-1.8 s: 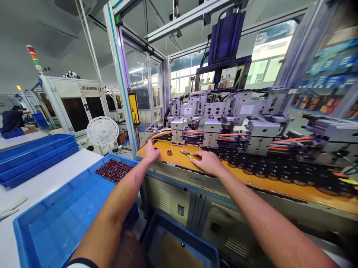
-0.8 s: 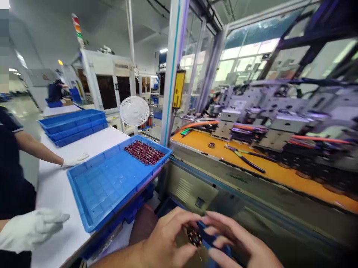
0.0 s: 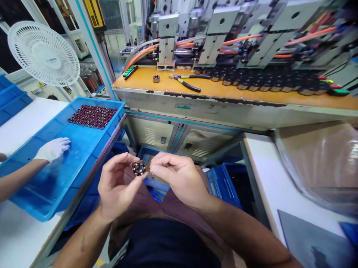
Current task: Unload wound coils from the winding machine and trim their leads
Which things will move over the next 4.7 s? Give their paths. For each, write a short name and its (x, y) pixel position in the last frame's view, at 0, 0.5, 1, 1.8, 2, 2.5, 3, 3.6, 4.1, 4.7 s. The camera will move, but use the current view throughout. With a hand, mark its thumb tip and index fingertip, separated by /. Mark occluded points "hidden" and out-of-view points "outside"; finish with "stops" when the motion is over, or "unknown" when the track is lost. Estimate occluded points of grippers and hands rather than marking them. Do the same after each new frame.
copper-wound stator coil: (139, 168) (134, 157) (144, 167) (143, 172) (147, 176) (148, 177) (150, 182) (153, 184) stops
left hand: (145, 175)/(126, 155) (143, 164)/(125, 142) (148, 175)/(132, 151) (147, 183)/(140, 167) (147, 184)/(147, 169) (148, 188)/(147, 165) (148, 193)/(150, 173) (153, 196)/(154, 175) (155, 197)/(157, 180) (154, 200)/(154, 174)
right hand: (151, 170)/(152, 172) (174, 265)/(160, 243) (154, 168)/(160, 174) (158, 170)/(160, 170) (144, 179)/(157, 171) (158, 173)/(167, 182) (161, 170)/(170, 172) (163, 166)/(171, 173) (161, 183)/(165, 186) (158, 185)/(166, 190)

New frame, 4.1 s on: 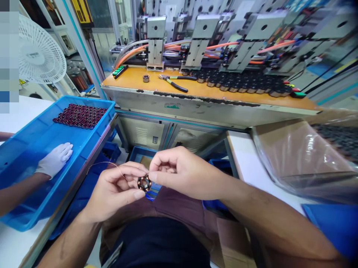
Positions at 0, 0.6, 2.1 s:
left hand: (145, 194)/(146, 177) (143, 197)/(143, 172) (145, 205)/(149, 179)
right hand: (150, 180)/(154, 182) (147, 181)/(155, 186) (155, 188)/(151, 190)

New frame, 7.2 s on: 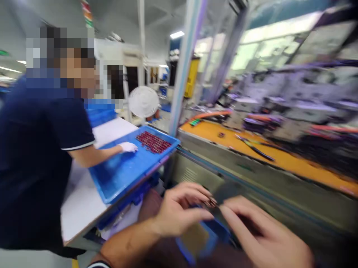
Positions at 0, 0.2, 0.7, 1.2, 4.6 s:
copper-wound stator coil: (210, 203) (208, 193) (216, 198) (235, 196) (162, 170)
left hand: (215, 224)/(206, 205) (208, 204)/(205, 191) (212, 205)/(210, 192) (199, 188)/(198, 180) (161, 175)/(164, 170)
right hand: (221, 207)/(222, 218) (221, 196)/(221, 210) (226, 203)/(209, 199) (233, 200)/(239, 192) (250, 152)/(264, 153)

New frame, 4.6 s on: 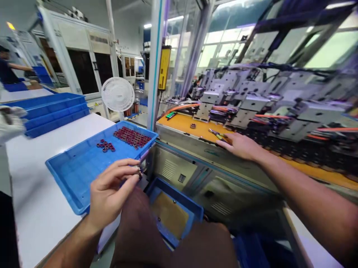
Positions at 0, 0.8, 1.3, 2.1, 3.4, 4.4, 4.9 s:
copper-wound stator coil: (139, 172) (166, 180) (175, 183) (171, 185) (172, 192) (172, 192) (123, 185)
cutting pliers with green and black handles: (223, 138) (193, 208) (201, 209) (196, 211) (199, 217) (199, 215) (215, 162)
left hand: (138, 177)/(141, 171) (161, 187)/(164, 181) (169, 190)/(174, 185) (165, 191)/(171, 184) (167, 203)/(165, 187) (168, 203)/(167, 183) (123, 184)/(122, 179)
right hand: (219, 141)/(229, 141) (194, 238)/(178, 197) (197, 240)/(181, 199) (191, 236)/(179, 206) (202, 253)/(184, 208) (196, 241)/(185, 217) unknown

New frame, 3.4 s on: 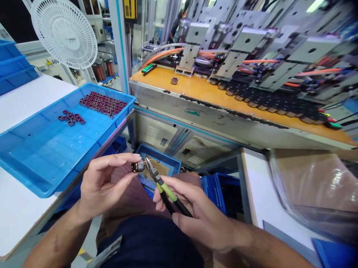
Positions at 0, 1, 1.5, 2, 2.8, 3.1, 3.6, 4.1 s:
copper-wound stator coil: (138, 166) (140, 165) (83, 169) (70, 135) hidden hidden hidden hidden
copper-wound stator coil: (175, 80) (175, 80) (175, 80) (175, 80) (171, 69) (162, 87) (158, 168) (155, 165)
cutting pliers with green and black handles: (165, 191) (168, 187) (188, 127) (197, 98) (195, 78) (198, 80) (204, 86) (204, 86)
left hand: (135, 177)/(125, 164) (137, 177)/(130, 158) (81, 167)/(82, 161) (73, 128)/(71, 129) (178, 67)/(172, 62) (167, 94)/(159, 77) (160, 177)/(157, 150) (157, 176)/(150, 148)
right hand: (170, 219)/(153, 179) (166, 206)/(155, 186) unknown

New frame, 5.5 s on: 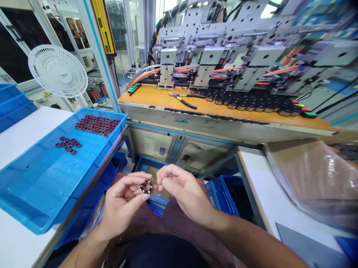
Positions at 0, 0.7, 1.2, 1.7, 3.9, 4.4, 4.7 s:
copper-wound stator coil: (147, 187) (146, 188) (149, 200) (145, 195) (127, 233) (125, 212) (122, 210)
left hand: (147, 194)/(145, 181) (150, 207)/(143, 181) (152, 218)/(147, 192) (149, 207)/(145, 187) outside/(128, 223) (126, 226)/(121, 205) (127, 223)/(122, 202)
right hand: (160, 181)/(160, 183) (150, 183)/(153, 192) (152, 189)/(157, 199) (149, 197)/(158, 197) unknown

